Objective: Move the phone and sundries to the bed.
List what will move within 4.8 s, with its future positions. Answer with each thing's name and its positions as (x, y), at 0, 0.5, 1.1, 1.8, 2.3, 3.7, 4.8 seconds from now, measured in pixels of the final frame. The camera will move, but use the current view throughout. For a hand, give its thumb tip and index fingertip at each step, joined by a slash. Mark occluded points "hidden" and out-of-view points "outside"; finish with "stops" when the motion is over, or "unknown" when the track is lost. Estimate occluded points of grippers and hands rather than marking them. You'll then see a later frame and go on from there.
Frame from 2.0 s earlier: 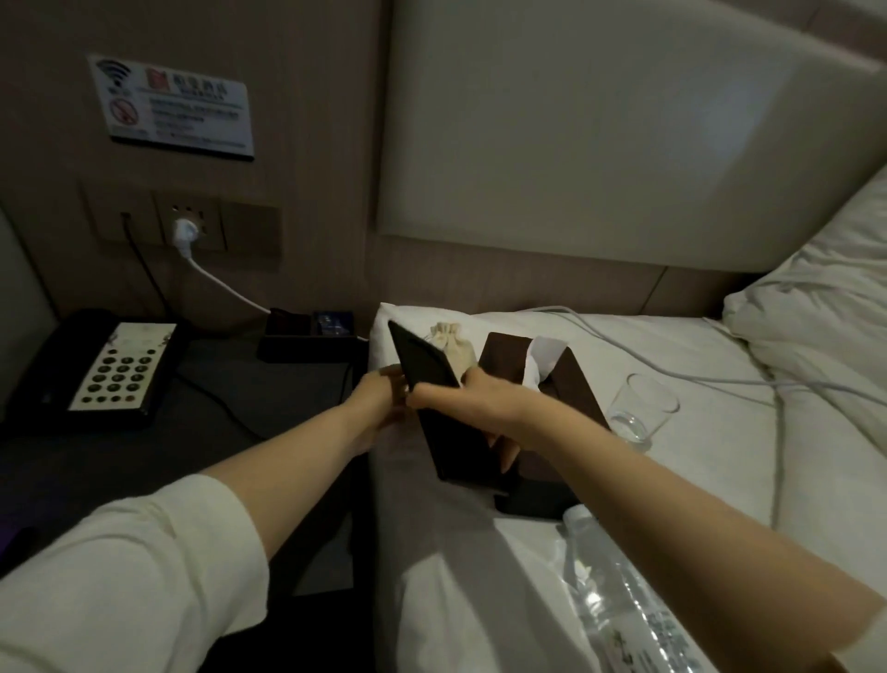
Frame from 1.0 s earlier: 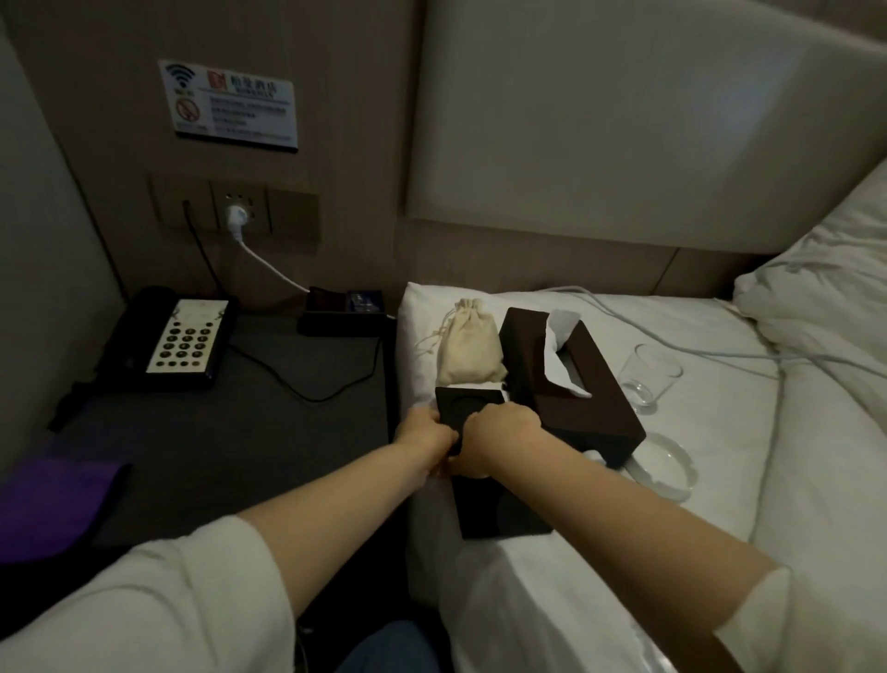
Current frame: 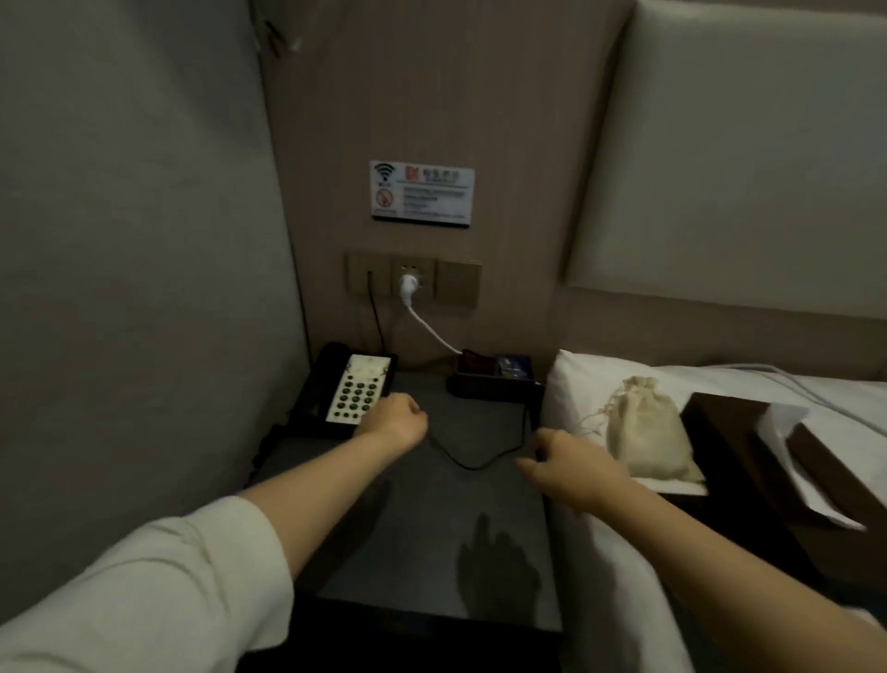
black telephone with white keypad: (344, 390) (344, 390) (347, 394) (400, 417) outside outside outside
left hand: (424, 412)/(421, 416) (309, 379)/(295, 382) (329, 374)/(327, 387) (393, 391)/(389, 406) (693, 669)/(696, 671) outside outside
right hand: (516, 459)/(533, 456) (382, 396)/(379, 402) (380, 401)/(371, 402) (459, 419)/(451, 441) (803, 612)/(783, 622) outside outside

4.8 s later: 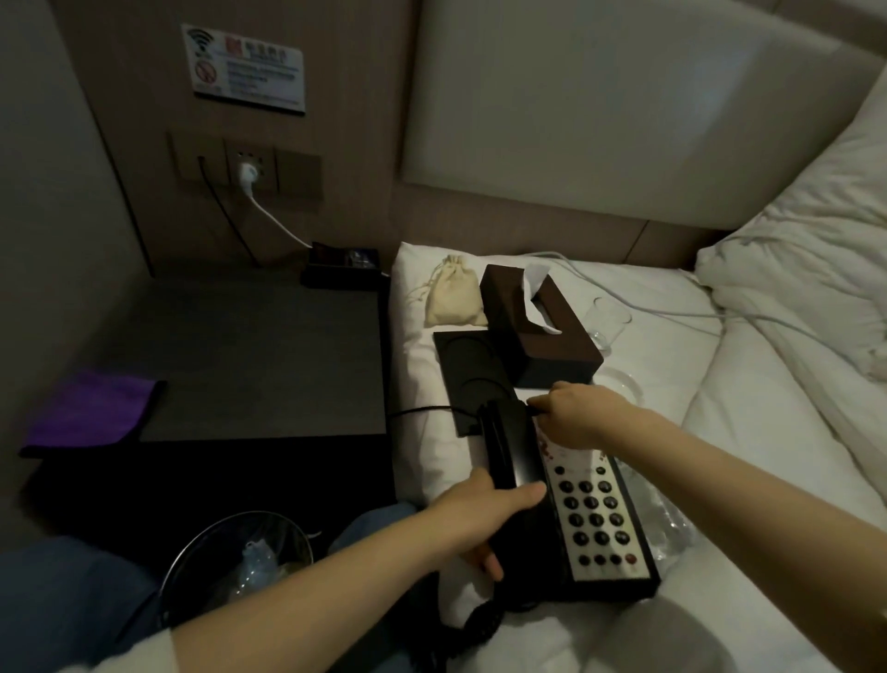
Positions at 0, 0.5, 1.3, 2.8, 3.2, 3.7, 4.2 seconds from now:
small black box of packets: (342, 266) (342, 266) (341, 261) (485, 249) (478, 247) stops
left hand: (547, 483)/(509, 484) (521, 452)/(494, 493) (309, 251)/(308, 258) (455, 263)/(456, 270) (376, 250)/(394, 254) (127, 339)/(135, 343) (116, 414)/(120, 409)
right hand: (532, 414)/(522, 405) (535, 383)/(519, 370) (348, 268)/(352, 257) (476, 260)/(490, 253) (455, 250)/(470, 253) (250, 320)/(259, 294) (219, 401)/(226, 370)

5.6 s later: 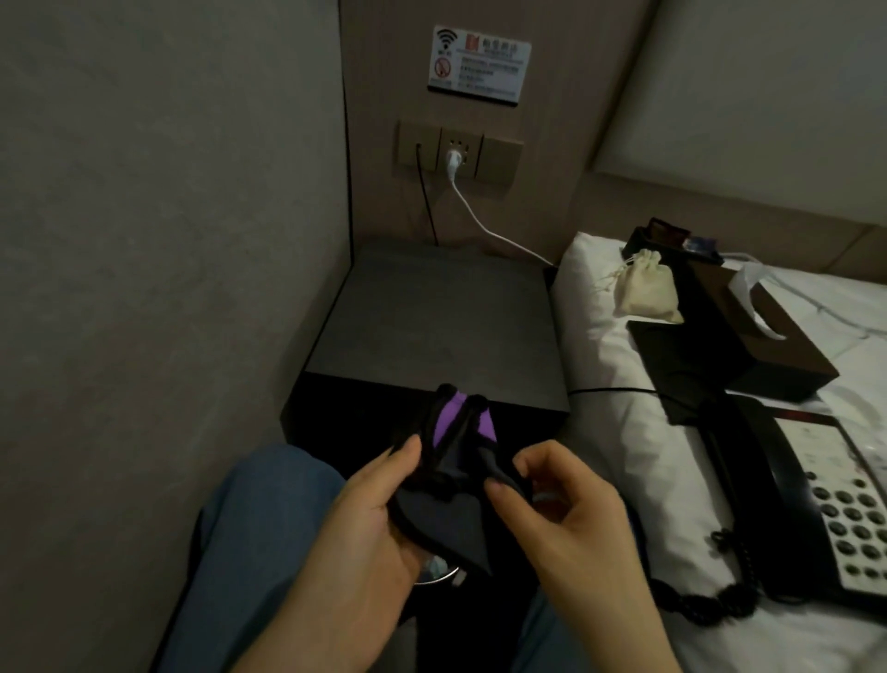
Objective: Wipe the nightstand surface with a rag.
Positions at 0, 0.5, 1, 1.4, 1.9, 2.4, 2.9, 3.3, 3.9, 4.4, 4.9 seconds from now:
purple and grey rag: (457, 472) (489, 458) (444, 408) (454, 401) (497, 413) (527, 454) (496, 448) (470, 420) (466, 406) (473, 347) (462, 372)
left hand: (430, 444)/(465, 428) (405, 420)/(404, 417) (435, 367)/(456, 343) (438, 366)/(466, 329) (371, 429)/(377, 380) (428, 450)/(447, 446) (368, 377)/(396, 399) (456, 346)/(476, 356) (465, 293)/(470, 330) (366, 248)/(389, 236) (370, 321)/(385, 291)
right hand: (479, 489)/(502, 481) (586, 441)/(591, 440) (467, 483)/(459, 436) (492, 448)/(461, 457) (570, 400)/(546, 380) (588, 467)/(559, 394) (573, 479)/(592, 469) (521, 523)/(519, 466) (496, 455)/(486, 453) (597, 362)/(579, 378) (547, 395)/(549, 343)

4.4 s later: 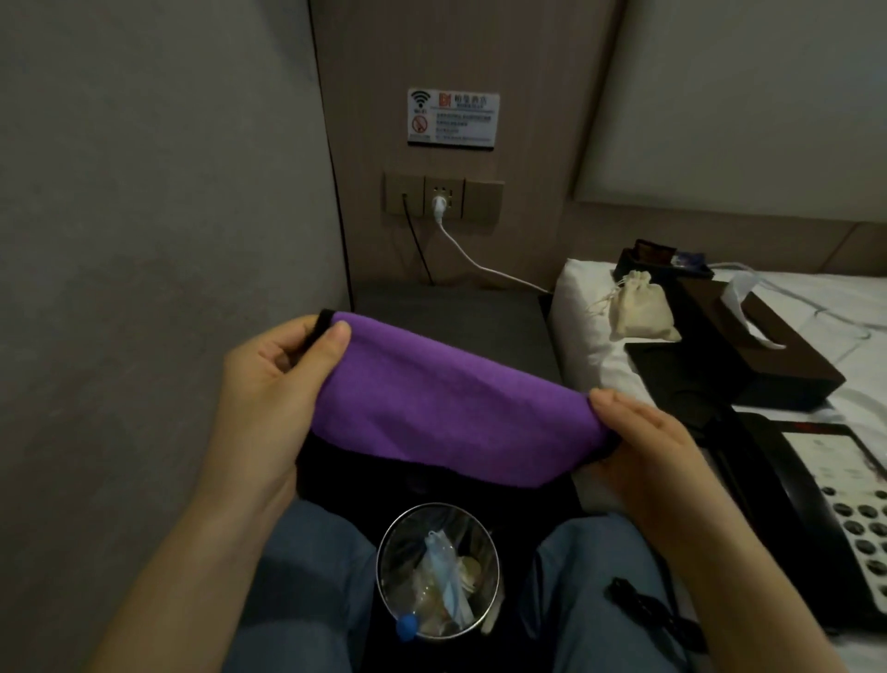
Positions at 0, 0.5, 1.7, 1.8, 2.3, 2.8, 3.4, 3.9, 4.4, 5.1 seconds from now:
purple and grey rag: (455, 405) (456, 423) (386, 397) (388, 401) (393, 343) (410, 290) (437, 346) (468, 402) (498, 341) (504, 308)
left hand: (348, 318)/(366, 309) (363, 379)/(374, 350) (379, 419)/(368, 388) (377, 419)/(361, 389) (388, 354)/(371, 332) (410, 299)/(394, 291) (434, 360)/(416, 339) (465, 421)/(444, 391) (496, 355)/(481, 333) (505, 318)/(487, 310)
right hand: (584, 402)/(568, 420) (544, 434)/(541, 381) (399, 415)/(414, 381) (401, 420)/(417, 384) (401, 355)/(420, 332) (419, 300)/(434, 285) (445, 358)/(463, 338) (480, 416)/(501, 390) (505, 352)/(523, 334) (511, 319)/(527, 307)

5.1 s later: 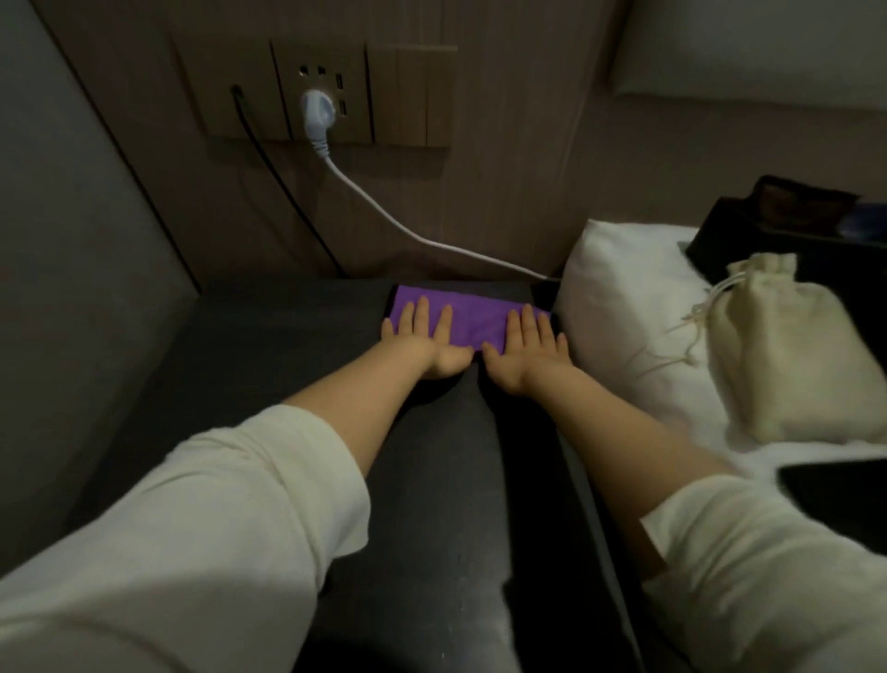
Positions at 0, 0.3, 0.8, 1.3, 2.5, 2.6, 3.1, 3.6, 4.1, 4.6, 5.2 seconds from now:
purple and grey rag: (471, 319) (487, 441) (441, 658) outside (511, 483) (508, 441) (489, 296) (384, 293) (275, 293) (212, 416) (238, 656)
left hand: (473, 344)/(441, 321) (486, 490)/(450, 425) outside/(393, 638) outside/(7, 654) (525, 519)/(523, 462) (527, 467)/(529, 422) (493, 309)/(499, 285) (366, 294)/(361, 274) (255, 300)/(251, 271) (153, 440)/(142, 390) outside/(194, 604)
right hand: (485, 343)/(513, 313) (504, 481)/(539, 426) outside/(511, 621) outside/(83, 621) (535, 518)/(605, 475) (527, 469)/(596, 439) (498, 307)/(548, 298) (372, 293)/(395, 269) (253, 303)/(281, 271) (155, 437)/(191, 385) outside/(281, 595)

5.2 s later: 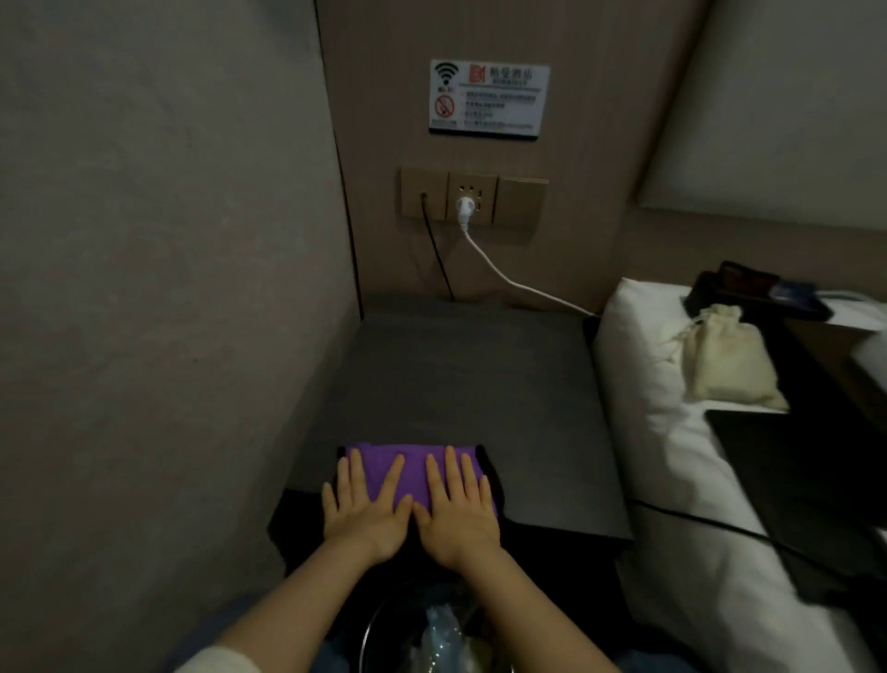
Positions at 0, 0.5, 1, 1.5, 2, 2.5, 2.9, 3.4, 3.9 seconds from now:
purple and grey rag: (416, 475) (532, 483) (405, 462) (482, 484) (486, 461) (478, 331) (469, 496) (464, 480) (461, 472)
left hand: (408, 491)/(393, 449) (513, 499)/(508, 460) (407, 495)/(393, 442) (409, 526)/(415, 507) (404, 406)/(409, 411) (381, 289)/(384, 297) (397, 470)/(399, 478) (425, 517)/(409, 474) (384, 447)/(385, 443)
right hand: (416, 499)/(435, 454) (525, 501)/(548, 462) (416, 492)/(433, 442) (547, 543)/(538, 512) (568, 426)/(572, 429) (579, 313)/(576, 311) (554, 486)/(553, 484) (509, 481)/(525, 451) (549, 467)/(557, 465)

